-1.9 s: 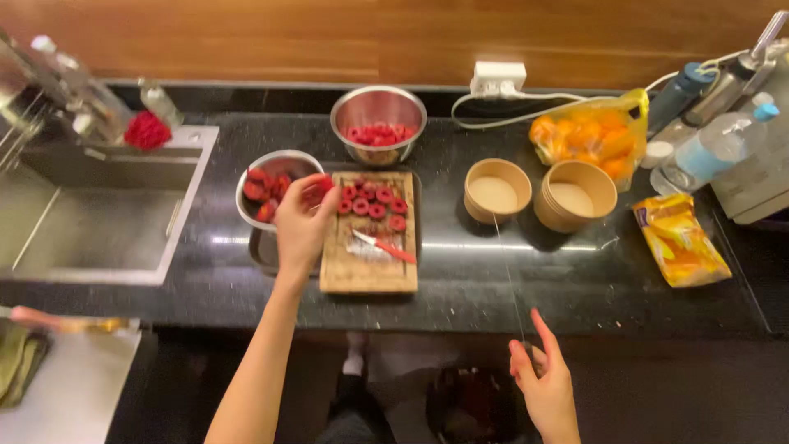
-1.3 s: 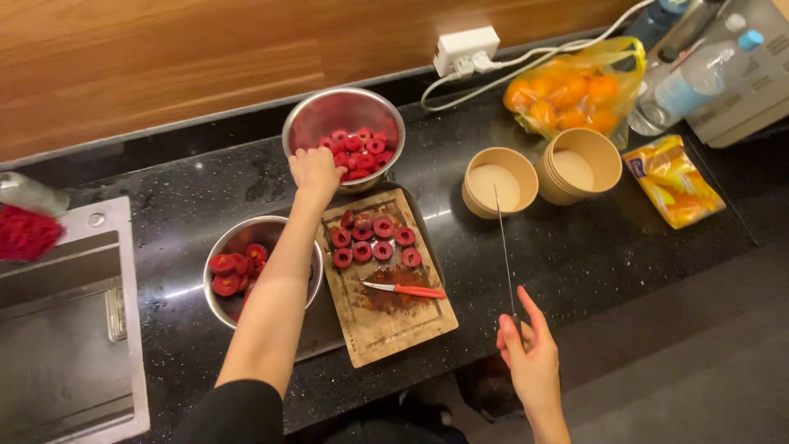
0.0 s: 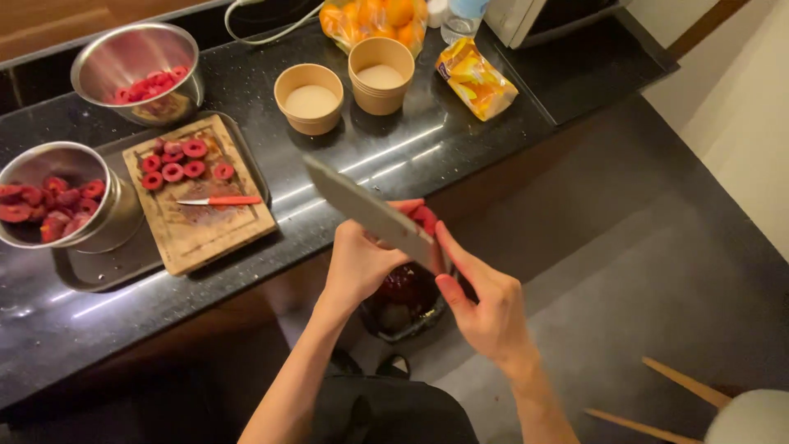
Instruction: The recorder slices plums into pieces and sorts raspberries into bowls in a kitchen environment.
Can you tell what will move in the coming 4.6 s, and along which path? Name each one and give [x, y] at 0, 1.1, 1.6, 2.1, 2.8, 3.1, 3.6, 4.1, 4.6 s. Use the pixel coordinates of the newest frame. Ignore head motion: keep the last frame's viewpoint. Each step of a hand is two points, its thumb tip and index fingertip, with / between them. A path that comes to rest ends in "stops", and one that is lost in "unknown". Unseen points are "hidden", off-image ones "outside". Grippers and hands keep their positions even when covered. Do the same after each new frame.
large kitchen knife with black handle: [388, 224] [336, 266] [330, 282] [337, 285] [330, 297] [334, 288] [335, 293] [327, 298] [340, 290]
red plum half: [423, 221] [389, 263] [390, 267] [391, 278] stops
left hand: [423, 247]/[417, 204] [377, 290]/[382, 245] [385, 306]/[384, 250] [372, 320]/[383, 263] [388, 319]/[393, 255] [382, 323]/[394, 256] [387, 320]/[404, 257] [380, 325]/[395, 256] [380, 326]/[406, 264]
right hand: [438, 273]/[446, 227] [409, 313]/[408, 260] [405, 326]/[414, 259] [412, 337]/[411, 271] [411, 342]/[410, 273] [421, 336]/[417, 278] [426, 334]/[422, 277] [421, 336]/[415, 282] [436, 333]/[421, 277]

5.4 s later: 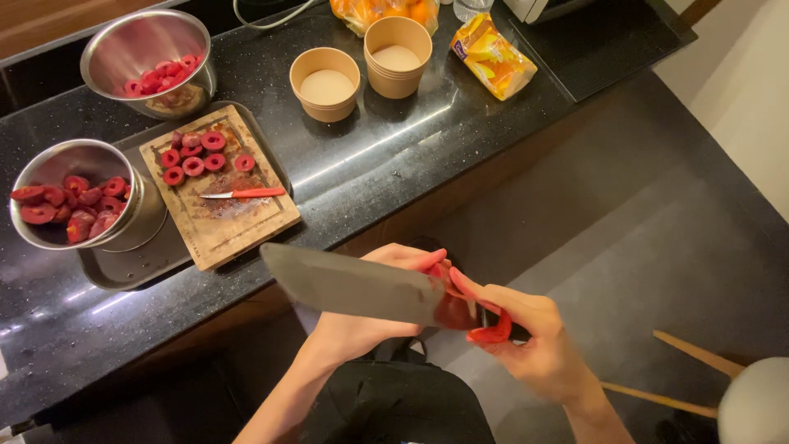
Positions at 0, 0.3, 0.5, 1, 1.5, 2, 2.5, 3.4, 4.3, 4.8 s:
large kitchen knife with black handle: [374, 290] [377, 301] [375, 299] [367, 311] [376, 277] [370, 276] [369, 290] [369, 298] [372, 293] [372, 303]
left hand: [430, 326]/[438, 252] [421, 337]/[445, 260] [423, 345]/[452, 273] [425, 294]/[439, 251] [436, 318]/[428, 258] [429, 313]/[437, 255] [424, 275]/[440, 243] [437, 306]/[440, 243] [442, 321]/[444, 254] [422, 284]/[437, 240]
right hand: [470, 340]/[462, 274] [486, 349]/[465, 277] [481, 341]/[467, 295] [465, 344]/[462, 279] [468, 333]/[463, 268] [471, 328]/[459, 273] [460, 333]/[463, 264] [470, 336]/[465, 281] [467, 341]/[468, 275] [478, 340]/[476, 289]

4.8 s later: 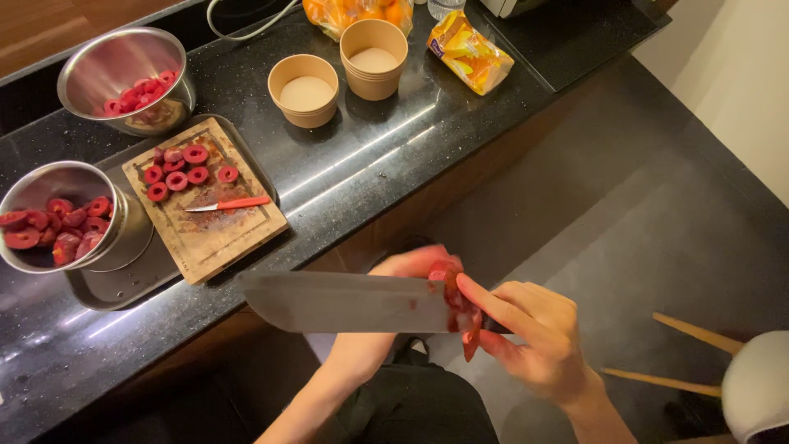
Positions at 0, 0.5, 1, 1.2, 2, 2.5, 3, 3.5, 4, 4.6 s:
large kitchen knife with black handle: [364, 303] [374, 280] [377, 274] [377, 270] [368, 310] [409, 286] [444, 288] [476, 234] [466, 183] [409, 165]
red plum half: [444, 273] [443, 271] [440, 268] [438, 268] [445, 276] [475, 278] [496, 286] [328, 261] [135, 122] hidden
left hand: [412, 281]/[425, 236] [432, 313]/[439, 262] [426, 308]/[431, 257] [430, 313]/[427, 268] [432, 299]/[448, 260] [471, 316]/[470, 268] [487, 320]/[489, 292] [320, 272]/[325, 243] [153, 111]/[140, 111] [148, 104]/[143, 104]
right hand: [473, 333]/[466, 282] [475, 326]/[466, 272] [477, 326]/[463, 266] [474, 323]/[462, 270] [468, 341]/[464, 280] [493, 340]/[497, 282] [527, 336]/[513, 287] [526, 288]/[492, 263] [475, 240]/[505, 197] [412, 213]/[439, 183]

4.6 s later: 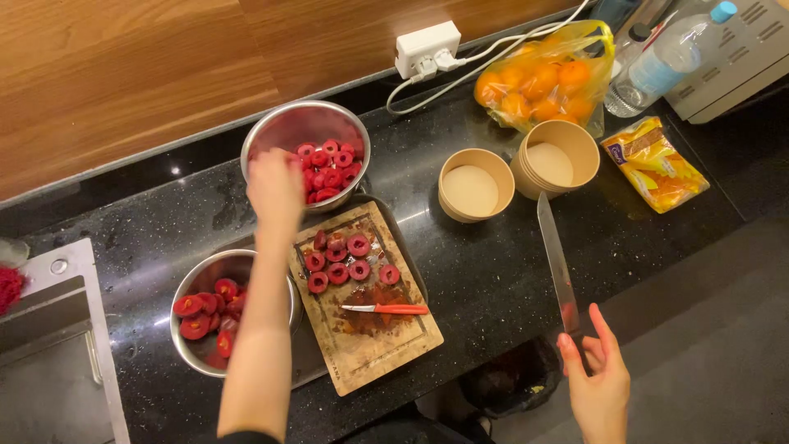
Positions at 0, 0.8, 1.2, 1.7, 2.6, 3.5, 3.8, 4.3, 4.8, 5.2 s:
large kitchen knife with black handle: [562, 281] [556, 387] outside outside outside outside outside outside outside outside
red plum half: [359, 245] [623, 400] outside outside outside outside outside outside outside outside
left hand: [296, 162]/[290, 160] [580, 403]/[580, 340] outside/[666, 436] outside outside outside outside outside outside outside
right hand: [563, 340]/[595, 309] outside/[636, 396] outside outside outside outside outside outside outside outside

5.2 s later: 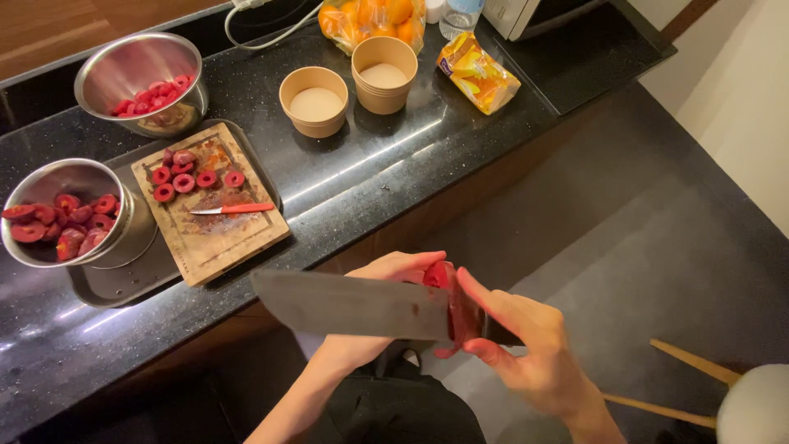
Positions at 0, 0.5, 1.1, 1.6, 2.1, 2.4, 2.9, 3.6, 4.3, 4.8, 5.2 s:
large kitchen knife with black handle: [370, 308] [386, 312] [368, 308] [366, 309] [372, 299] [360, 312] [364, 293] [360, 294] [364, 280] [357, 299] [372, 288]
left hand: [431, 305]/[439, 258] [429, 337]/[440, 267] [437, 329]/[444, 261] [431, 330]/[437, 270] [427, 320]/[429, 264] [421, 294]/[436, 261] [429, 309]/[432, 247] [431, 308]/[433, 254] [428, 318]/[426, 261] [429, 299]/[440, 264] [436, 316]/[438, 260]
right hand: [459, 348]/[463, 279] [485, 355]/[469, 287] [467, 352]/[467, 289] [470, 355]/[465, 292] [471, 346]/[462, 288] [456, 349]/[454, 282] [458, 341]/[453, 275] [459, 336]/[454, 266] [464, 336]/[459, 270] [468, 342]/[459, 276] [471, 344]/[463, 278]

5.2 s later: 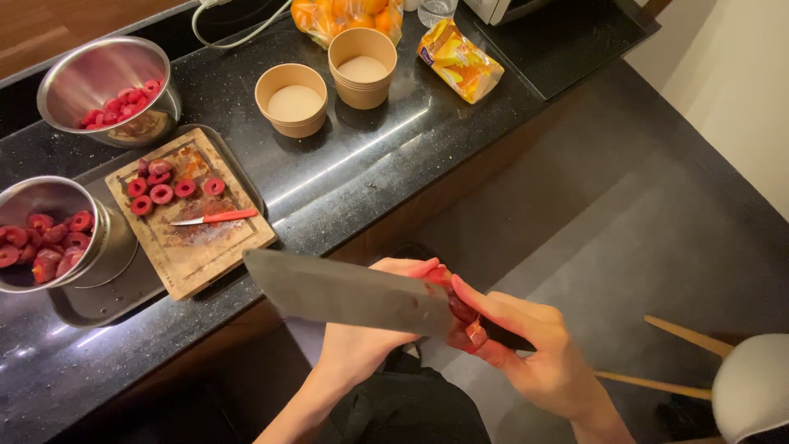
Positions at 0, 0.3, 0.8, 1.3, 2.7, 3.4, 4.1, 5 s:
large kitchen knife with black handle: [366, 297] [367, 295] [358, 311] [369, 298] [363, 293] [377, 285] [391, 282] [468, 222]
red plum half: [438, 277] [438, 282] [434, 284] [434, 286] [428, 280] [444, 285] [458, 287] [265, 280]
left hand: [433, 323]/[432, 265] [428, 325]/[426, 267] [422, 305]/[429, 263] [427, 334]/[432, 264] [433, 322]/[417, 274] [441, 328]/[440, 277] [456, 327]/[456, 284] [255, 295]/[262, 271]
right hand: [470, 348]/[459, 282] [474, 347]/[459, 285] [466, 347]/[455, 288] [470, 344]/[457, 288] [458, 346]/[457, 282] [475, 351]/[470, 299] [491, 345]/[483, 291] [489, 278]/[497, 230]

